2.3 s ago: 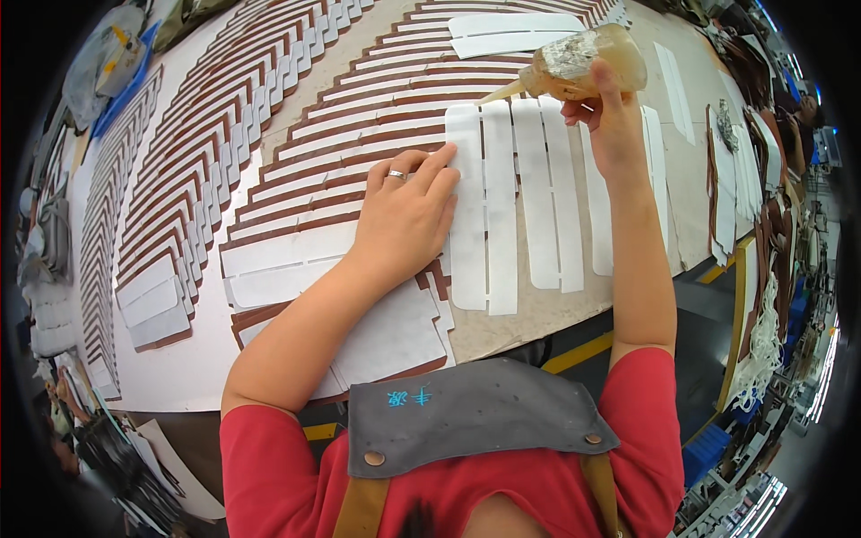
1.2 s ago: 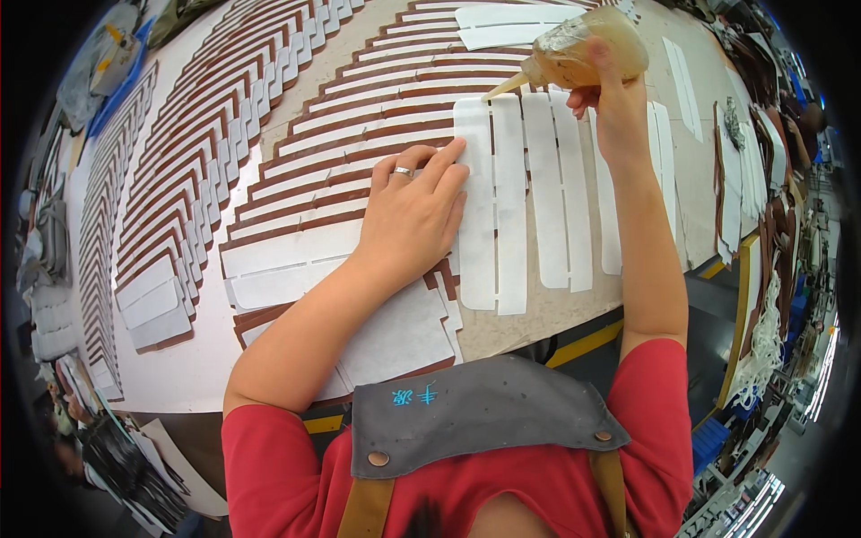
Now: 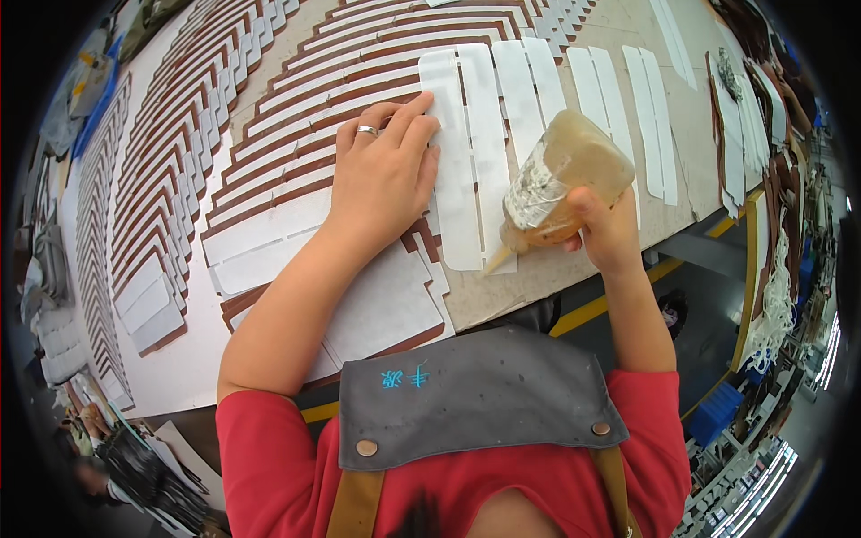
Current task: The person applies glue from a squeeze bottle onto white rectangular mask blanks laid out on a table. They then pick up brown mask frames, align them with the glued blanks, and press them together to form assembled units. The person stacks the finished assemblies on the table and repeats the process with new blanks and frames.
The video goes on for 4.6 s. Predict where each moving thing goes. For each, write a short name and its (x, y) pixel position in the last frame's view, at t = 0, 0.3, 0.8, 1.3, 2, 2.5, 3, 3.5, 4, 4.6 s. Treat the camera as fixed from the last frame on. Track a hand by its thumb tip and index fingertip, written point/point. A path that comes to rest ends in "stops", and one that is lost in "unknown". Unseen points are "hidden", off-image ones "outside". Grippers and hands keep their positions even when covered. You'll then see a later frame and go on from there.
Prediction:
translucent glue squeeze bottle: (564, 182) (608, 39) (567, 7) (574, 119) (646, 175) (570, 5) (591, 39) (605, 136) (657, 79) (607, 14)
left hand: (428, 152)/(432, 129) (428, 152)/(430, 130) (431, 153)/(433, 131) (426, 150)/(431, 130) (426, 150)/(431, 130) (427, 152)/(430, 133) (425, 151)/(434, 127) (423, 149)/(432, 124) (431, 149)/(431, 124) (512, 207)/(519, 181)
right hand: (573, 179)/(563, 154) (644, 40)/(601, 30) outside/(562, 4) (575, 121)/(572, 102) (642, 222)/(646, 121) outside (599, 31)/(588, 34) (607, 136)/(601, 116) (688, 90)/(642, 66) (610, 4)/(603, 8)

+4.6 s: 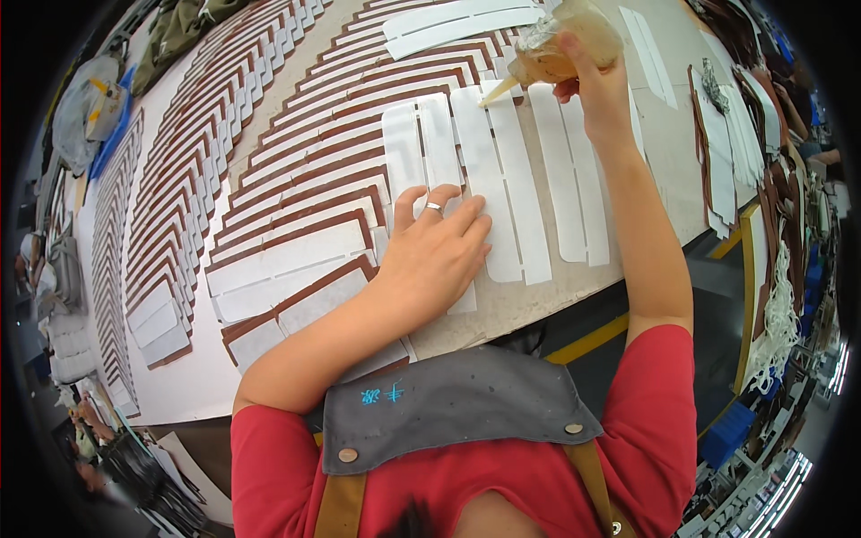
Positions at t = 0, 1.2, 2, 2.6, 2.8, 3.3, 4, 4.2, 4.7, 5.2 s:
translucent glue squeeze bottle: (564, 44) (597, 56) (586, 106) (620, 264) (655, 211) (579, 46) (608, 107) (619, 144) (673, 146) (629, 59)
left hand: (475, 248)/(481, 223) (478, 249)/(477, 222) (478, 250)/(478, 223) (479, 245)/(477, 218) (477, 245)/(474, 221) (477, 250)/(476, 223) (479, 249)/(478, 222) (478, 247)/(478, 220) (478, 246)/(474, 218) (544, 249)/(547, 219)
right hand: (562, 34)/(562, 38) (606, 48)/(594, 46) (587, 100)/(589, 90) (579, 307)/(641, 208) (639, 250)/(672, 173) (567, 41)/(574, 35) (610, 102)/(610, 95) (621, 144)/(623, 127) (713, 153)/(665, 130) (632, 45)/(620, 51)

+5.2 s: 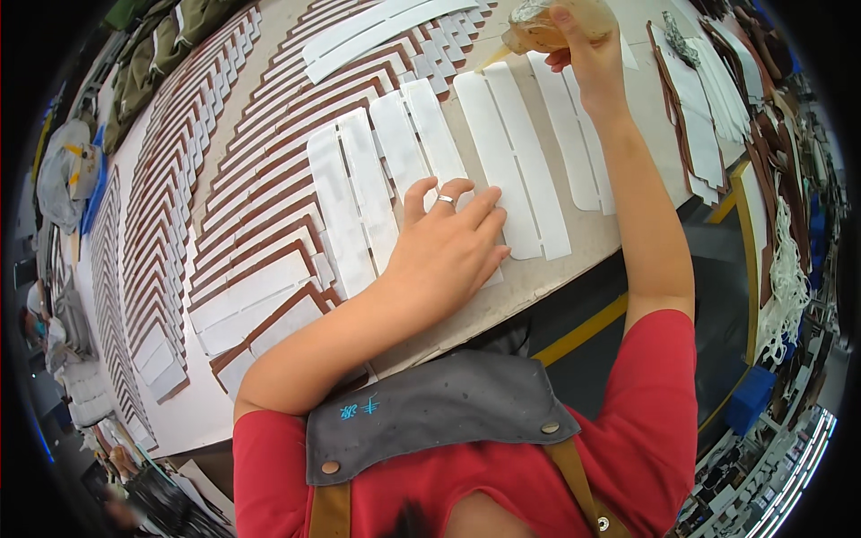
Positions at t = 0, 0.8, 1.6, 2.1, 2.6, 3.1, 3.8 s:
translucent glue squeeze bottle: (560, 22) (604, 132) (560, 33) (593, 78) (643, 225) (680, 129) (586, 37)
right hand: (557, 5)/(550, 16) (604, 131)/(603, 111) (565, 2)/(559, 13) (597, 71)/(593, 70) (608, 274)/(662, 177) (675, 137)/(675, 129) (583, 16)/(582, 21)

